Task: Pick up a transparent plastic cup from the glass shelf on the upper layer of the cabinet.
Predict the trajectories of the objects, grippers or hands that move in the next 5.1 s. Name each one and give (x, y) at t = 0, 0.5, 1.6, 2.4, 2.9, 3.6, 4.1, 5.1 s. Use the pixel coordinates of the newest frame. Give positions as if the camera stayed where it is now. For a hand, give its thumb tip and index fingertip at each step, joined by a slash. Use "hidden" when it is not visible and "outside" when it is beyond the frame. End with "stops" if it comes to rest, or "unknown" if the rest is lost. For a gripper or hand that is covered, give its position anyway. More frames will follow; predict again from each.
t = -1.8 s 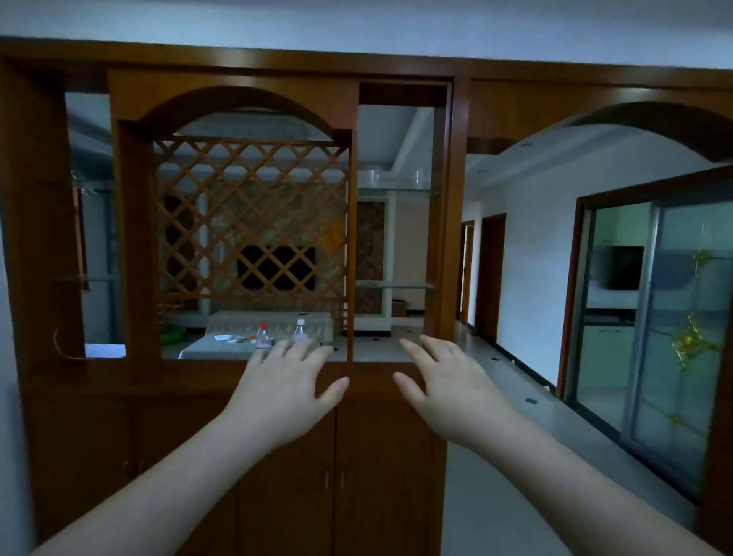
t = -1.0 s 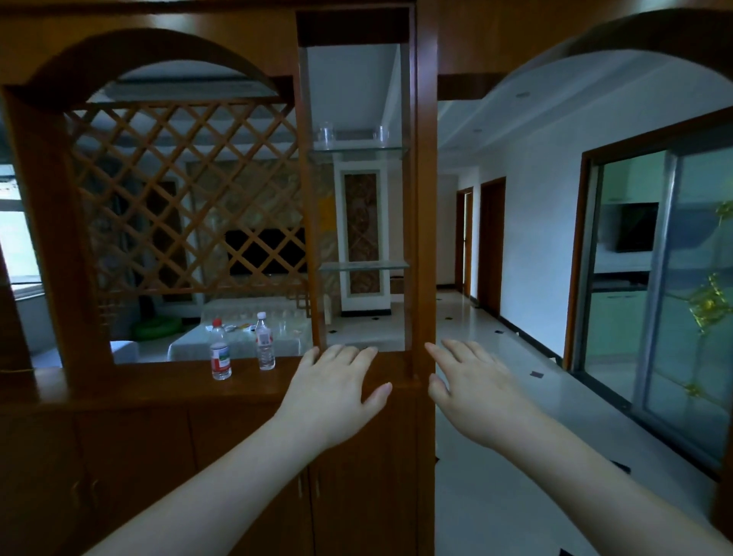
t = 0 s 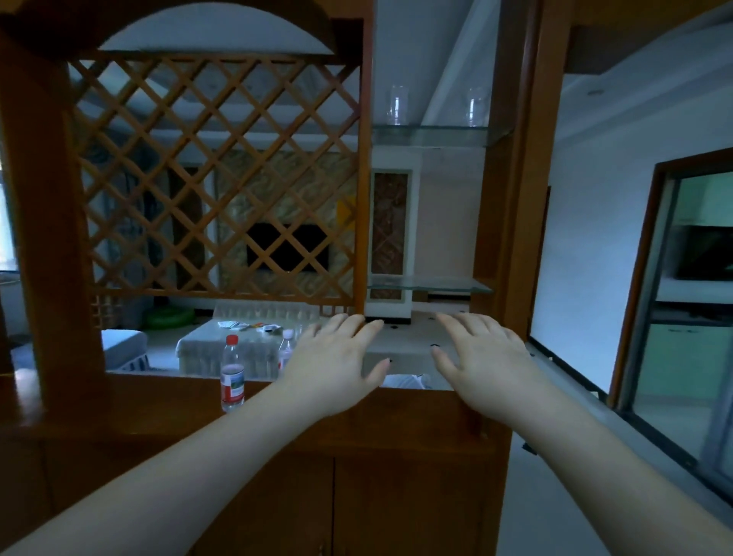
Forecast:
transparent plastic cup: (397, 105) (397, 105) (397, 105) (397, 105) (395, 107) (399, 96) (406, 110) (399, 248)
left hand: (390, 354)/(381, 312) (411, 299)/(405, 271) (391, 181)/(393, 159) (398, 130)/(395, 91) (399, 136)/(394, 90) (397, 116)/(375, 74) (412, 133)/(394, 108) (401, 269)/(392, 245)
right hand: (431, 343)/(436, 307) (436, 291)/(437, 266) (399, 177)/(399, 160) (407, 101)/(417, 78) (398, 86)/(419, 88) (393, 75)/(413, 73) (401, 95)/(413, 88) (398, 236)/(405, 225)

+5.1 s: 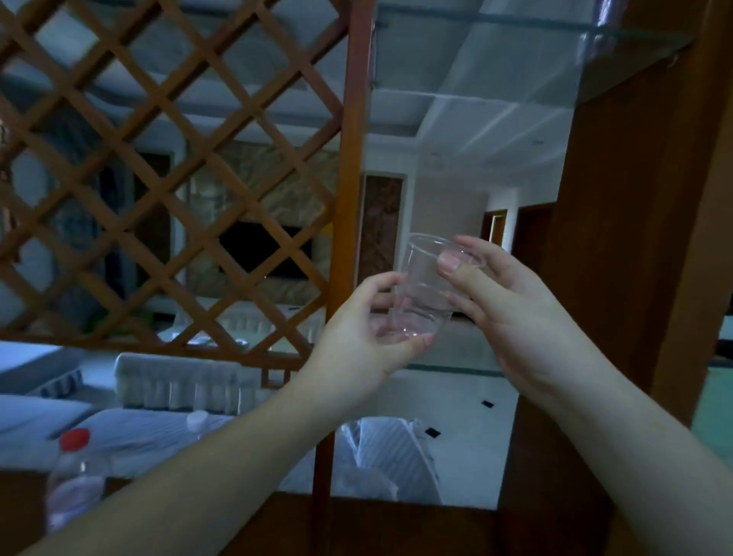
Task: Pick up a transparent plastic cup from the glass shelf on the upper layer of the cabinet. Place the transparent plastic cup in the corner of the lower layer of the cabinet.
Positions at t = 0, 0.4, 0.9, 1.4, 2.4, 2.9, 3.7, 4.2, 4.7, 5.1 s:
transparent plastic cup: (429, 287) (452, 376) (384, 476) outside outside outside outside outside outside outside
left hand: (434, 341)/(411, 277) (461, 434)/(435, 372) (395, 517)/(369, 470) outside outside outside outside outside outside outside
right hand: (438, 261)/(448, 232) (474, 381)/(469, 326) (404, 489)/(401, 424) outside/(174, 494) unknown

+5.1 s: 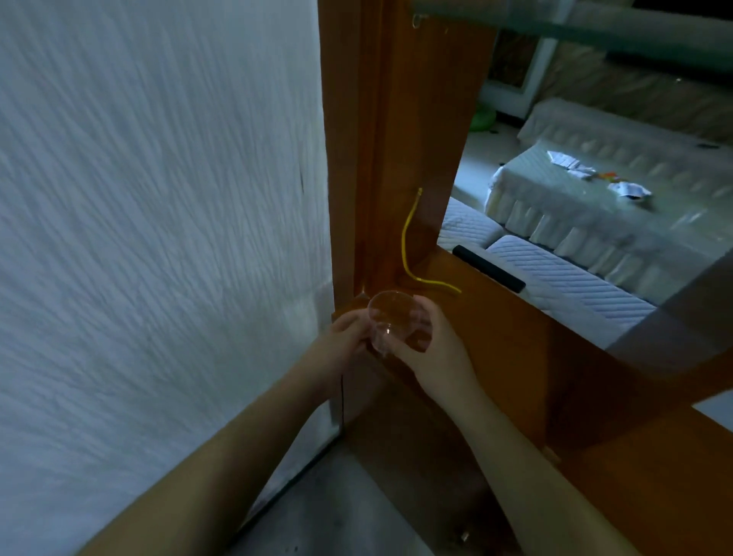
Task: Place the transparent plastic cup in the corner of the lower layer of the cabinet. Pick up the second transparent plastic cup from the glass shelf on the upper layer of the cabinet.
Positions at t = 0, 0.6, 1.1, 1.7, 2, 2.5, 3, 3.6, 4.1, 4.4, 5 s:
left hand: (372, 313)/(387, 320) (375, 300)/(386, 303) (353, 305)/(362, 305) (410, 406)/(405, 354) outside/(539, 479) unknown
right hand: (383, 340)/(406, 297) (381, 318)/(416, 284) (408, 322)/(434, 302) (440, 421)/(469, 384) outside/(593, 534) unknown

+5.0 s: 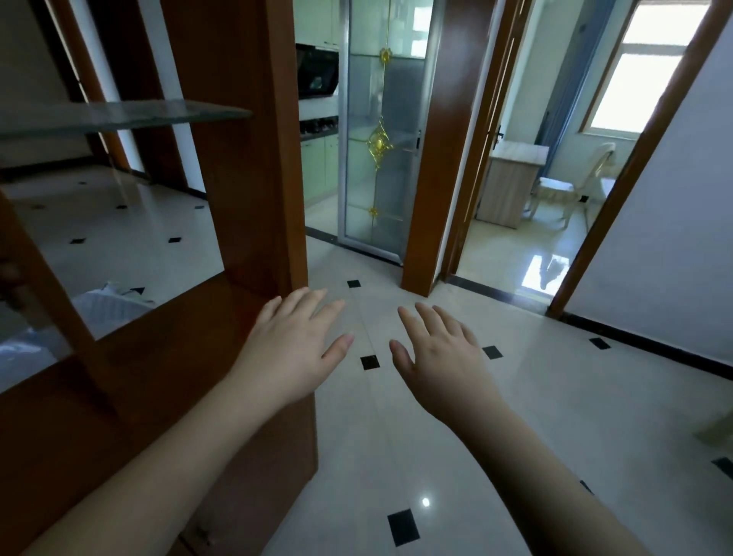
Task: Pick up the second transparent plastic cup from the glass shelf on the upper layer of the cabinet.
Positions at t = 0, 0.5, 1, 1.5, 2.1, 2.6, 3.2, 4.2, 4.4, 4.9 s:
left hand: (353, 327)/(344, 289) (340, 218)/(327, 195) (327, 146)/(305, 119) (277, 73)/(248, 37) outside outside outside outside outside outside
right hand: (389, 337)/(401, 300) (360, 228)/(365, 201) (339, 142)/(331, 124) (275, 53)/(256, 30) outside outside outside outside outside outside

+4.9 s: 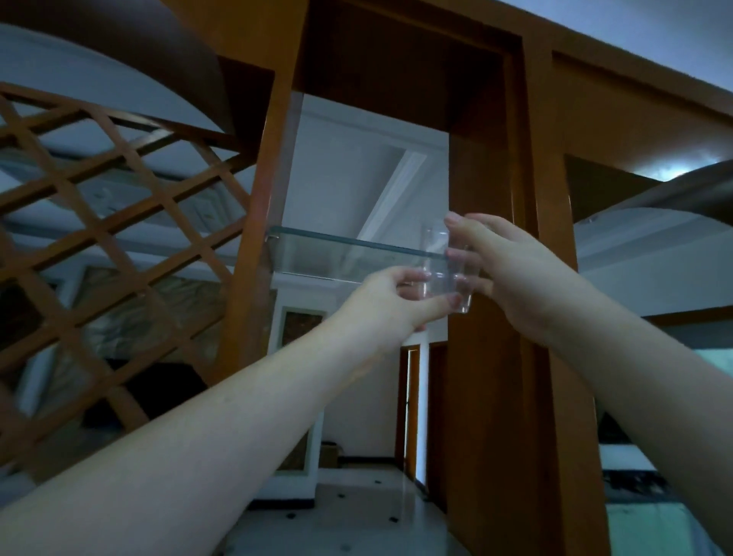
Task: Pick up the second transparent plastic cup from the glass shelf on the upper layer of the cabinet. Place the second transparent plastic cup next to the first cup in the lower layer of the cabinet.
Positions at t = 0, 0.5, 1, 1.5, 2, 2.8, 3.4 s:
transparent plastic cup: (448, 267) (427, 410) outside outside hidden hidden hidden
left hand: (464, 299)/(434, 272) (438, 468)/(413, 412) outside outside unknown
right hand: (444, 221)/(457, 217) (424, 383)/(435, 338) outside/(445, 480) outside unknown

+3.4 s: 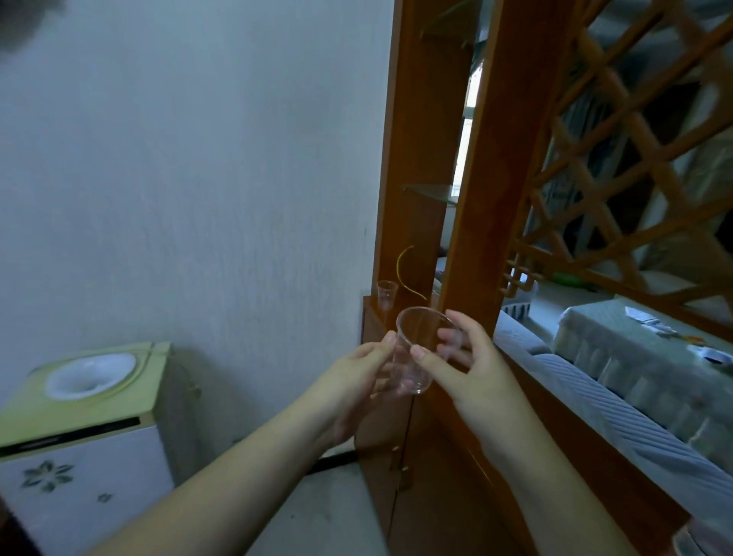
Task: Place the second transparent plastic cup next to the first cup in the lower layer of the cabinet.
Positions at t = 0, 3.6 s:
transparent plastic cup: (420, 350) (406, 307)
left hand: (397, 332)/(411, 348) (396, 300)/(401, 301)
right hand: (421, 349)/(445, 300) (403, 304)/(427, 306)

